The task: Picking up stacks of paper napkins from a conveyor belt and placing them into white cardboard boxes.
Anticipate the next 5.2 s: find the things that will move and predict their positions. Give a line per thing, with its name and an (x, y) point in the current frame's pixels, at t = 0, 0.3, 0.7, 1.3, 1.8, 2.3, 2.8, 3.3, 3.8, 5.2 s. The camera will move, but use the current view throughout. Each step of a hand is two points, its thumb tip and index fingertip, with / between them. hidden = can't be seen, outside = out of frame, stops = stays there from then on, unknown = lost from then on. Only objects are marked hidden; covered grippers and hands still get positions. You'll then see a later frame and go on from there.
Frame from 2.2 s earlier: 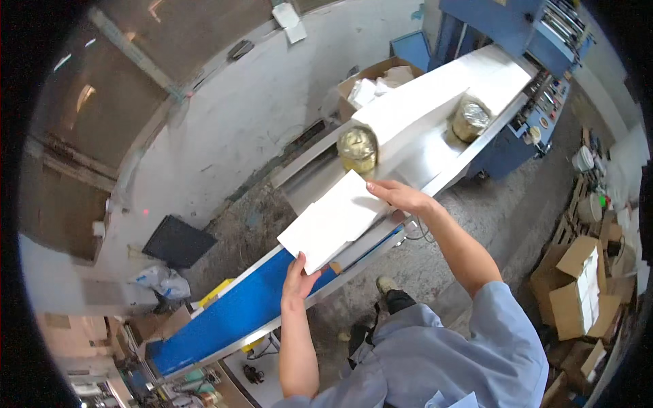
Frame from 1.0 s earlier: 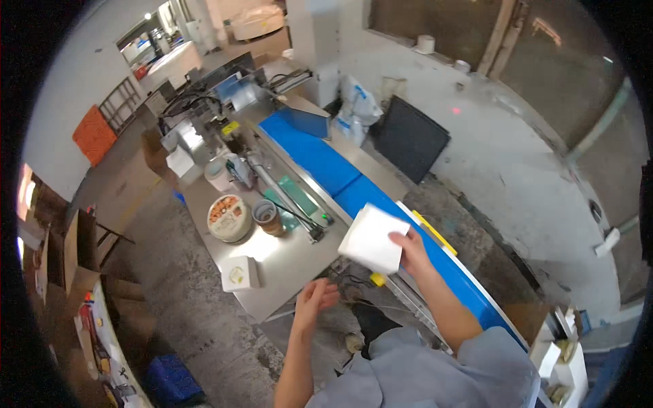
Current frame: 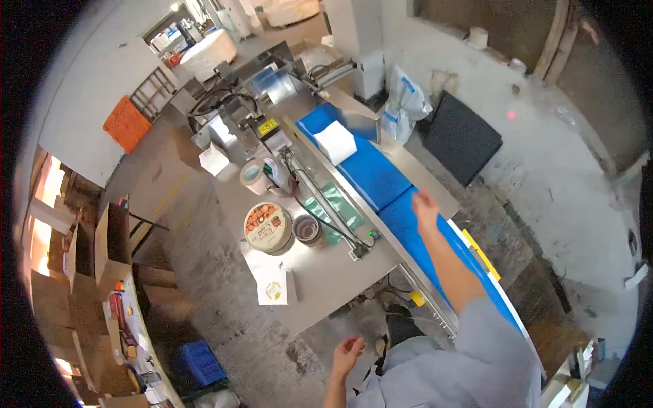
plain white napkin stack: (557, 395) (557, 395) (557, 395) (557, 395) (557, 390) (563, 405) (564, 405) (564, 397) (543, 399) (319, 114)
left hand: (363, 341)/(361, 337) (392, 358)/(390, 353) (459, 377)/(458, 372) (548, 374)/(538, 369) (548, 389)/(544, 382) (560, 397)/(553, 391) (563, 385)/(557, 375) (559, 376)/(560, 376) (523, 373)/(523, 368) (312, 369)/(318, 381)
right hand: (415, 197)/(417, 194) (460, 296)/(457, 291) (522, 361)/(520, 355) (568, 402)/(569, 396) (551, 399)/(554, 388) (552, 407)/(555, 402) outside/(557, 400) outside/(571, 400) (544, 390)/(545, 375) (331, 115)/(338, 117)

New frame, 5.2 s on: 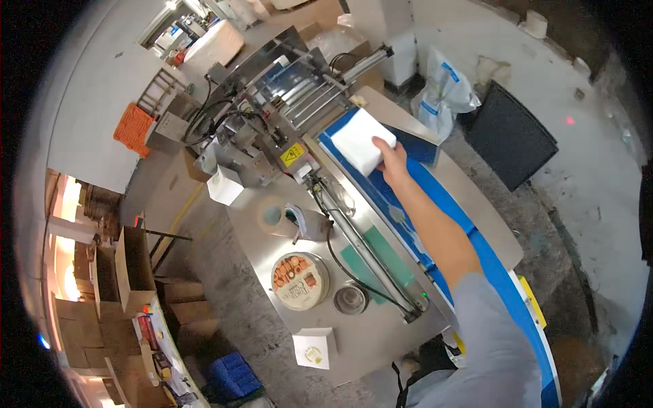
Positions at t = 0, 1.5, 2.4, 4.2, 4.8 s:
plain white napkin stack: (362, 141) (387, 155) stops
left hand: (354, 406)/outside outside/(461, 404) unknown
right hand: (378, 139)/(386, 136) outside unknown

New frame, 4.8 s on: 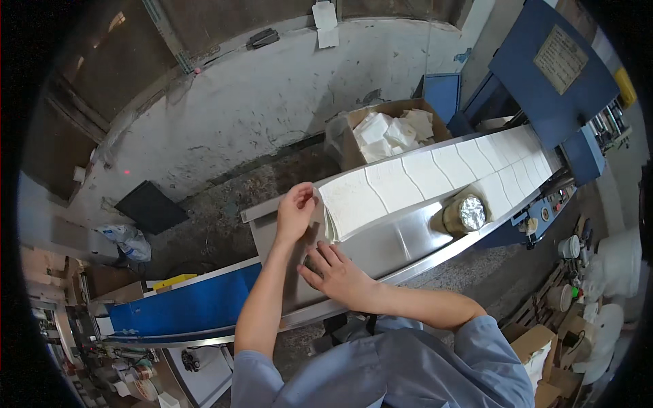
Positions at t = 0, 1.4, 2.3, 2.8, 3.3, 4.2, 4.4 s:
gold tape-wrapped cylindrical weight: (334, 214) (334, 214) (389, 251) stops
napkin stack with gold print: (345, 207) (348, 205) (361, 202) (353, 205) (279, 238) (302, 240) (302, 240)
left hand: (319, 199)/(318, 187) (333, 198)/(324, 187) (367, 189)/(328, 169) (324, 207)/(307, 184) (257, 247)/(247, 228) (402, 178)/(361, 158) (399, 178)/(362, 159)
right hand: (327, 280)/(310, 262) (359, 298)/(352, 281) (402, 251)/(396, 231) (388, 226)/(379, 209) (386, 228)/(379, 208) (430, 237)/(422, 215) (427, 230)/(420, 210)

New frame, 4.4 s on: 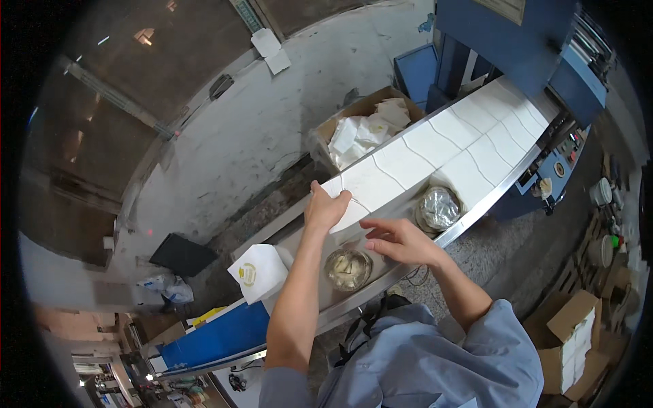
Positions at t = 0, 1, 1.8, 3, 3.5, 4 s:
napkin stack with gold print: (343, 204) (302, 237) stops
napkin stack with gold print: (369, 183) (369, 183) (372, 188) (265, 249) (256, 249) (256, 249)
left hand: (346, 194)/(312, 183) (324, 239)/(322, 222) (370, 172)/(355, 169) (245, 260)/(240, 238) (254, 252)/(244, 234) (406, 148)/(369, 150)
right hand: (372, 245)/(366, 223) (355, 239)/(353, 213) (391, 254)/(386, 229) (395, 204)/(394, 188) (392, 210)/(394, 192) (398, 231)/(396, 208)

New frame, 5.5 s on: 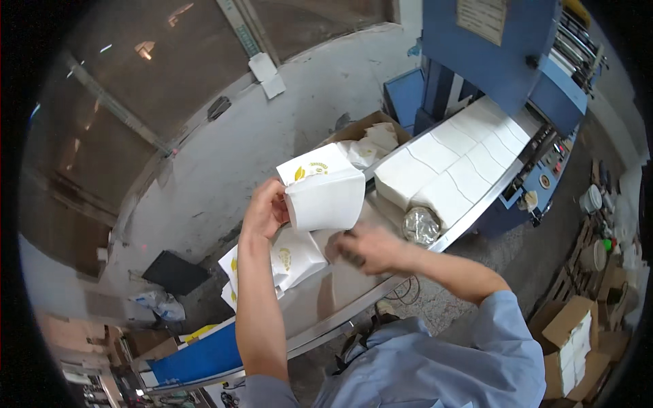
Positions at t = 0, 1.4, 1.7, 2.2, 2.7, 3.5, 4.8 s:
gold tape-wrapped cylindrical weight: (352, 248) (391, 197) stops
napkin stack with gold print: (322, 189) (355, 250) (359, 248) (360, 259) (369, 262) (332, 320) outside
crumpled loose white napkins: hidden hidden hidden (374, 232) (363, 188) hidden hidden
left hand: (286, 188)/(293, 183) (355, 250)/(347, 241) (365, 249)/(352, 237) (346, 264)/(352, 249) (337, 281)/(351, 260) (295, 349)/(303, 316) outside
right hand: (364, 266)/(346, 240) (387, 262)/(387, 255) (386, 256)/(385, 253) (389, 250)/(382, 251) (401, 174)/(393, 176) (341, 291)/(333, 278) outside

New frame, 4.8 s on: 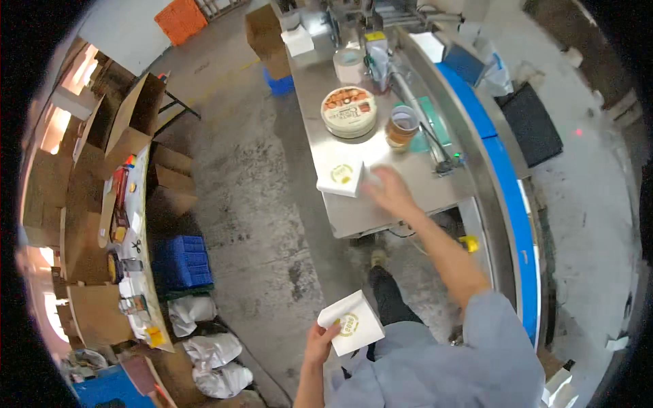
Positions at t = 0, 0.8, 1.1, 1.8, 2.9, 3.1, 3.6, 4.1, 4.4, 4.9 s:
napkin stack with gold print: (351, 322) (332, 258) (324, 248) (439, 248) (498, 355) (499, 361) (490, 362) (487, 366) stops
single napkin with gold print: (340, 174) (335, 173) (346, 162) (457, 297) (501, 400) (491, 385) (485, 385) (486, 399) outside (481, 394)
left hand: (341, 328)/(337, 316) (321, 259)/(321, 249) (313, 248)/(317, 235) (429, 254)/(433, 239) (496, 359)/(501, 351) (492, 364)/(499, 355) (484, 368)/(490, 359) (489, 365)/(493, 360) (496, 363)/(498, 358) (489, 370)/(493, 362)
right hand: (366, 192)/(375, 175) (351, 166)/(353, 160) (366, 164)/(375, 149) (444, 314)/(456, 301) outside/(505, 401) (488, 399)/(492, 395) (484, 403)/(485, 401) outside outside (484, 406)/(484, 404)

